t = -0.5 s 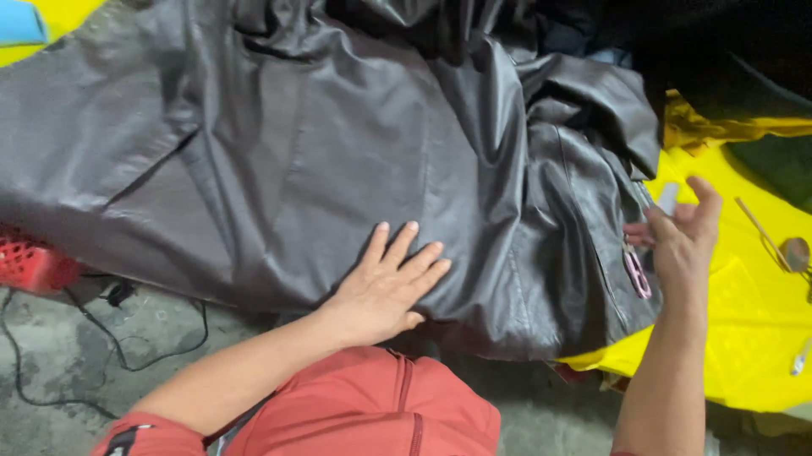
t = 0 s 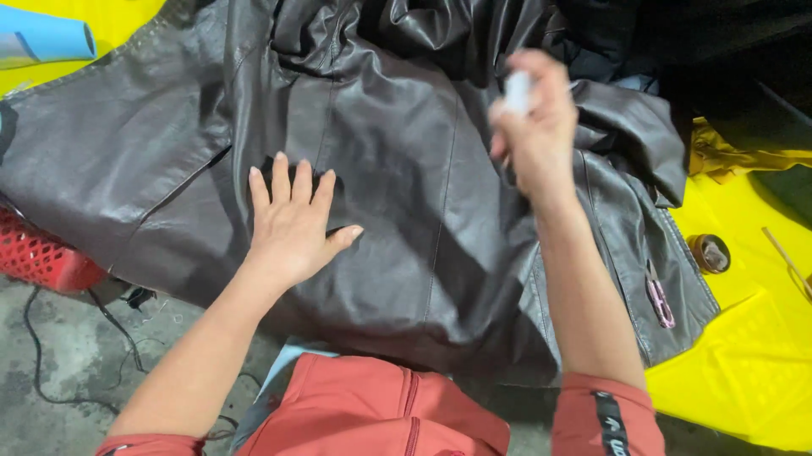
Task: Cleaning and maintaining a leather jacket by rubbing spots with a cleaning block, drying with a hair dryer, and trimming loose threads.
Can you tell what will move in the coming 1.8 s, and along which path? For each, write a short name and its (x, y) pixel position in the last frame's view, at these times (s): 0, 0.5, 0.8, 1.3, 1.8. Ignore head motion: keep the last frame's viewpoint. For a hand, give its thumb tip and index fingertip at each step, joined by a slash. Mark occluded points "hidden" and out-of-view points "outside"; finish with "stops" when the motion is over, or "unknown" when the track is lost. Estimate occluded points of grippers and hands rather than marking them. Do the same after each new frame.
small white spray bottle: (516, 95) (507, 57) (458, 86) (466, 99) (450, 122)
left hand: (355, 232)/(326, 174) (361, 233)/(328, 181) (369, 238)/(333, 181) (342, 110)/(315, 83) (340, 120)/(295, 73)
right hand: (498, 123)/(515, 70) (483, 72)/(509, 26) (453, 102)/(452, 64) (453, 103)/(470, 79) (440, 135)/(443, 101)

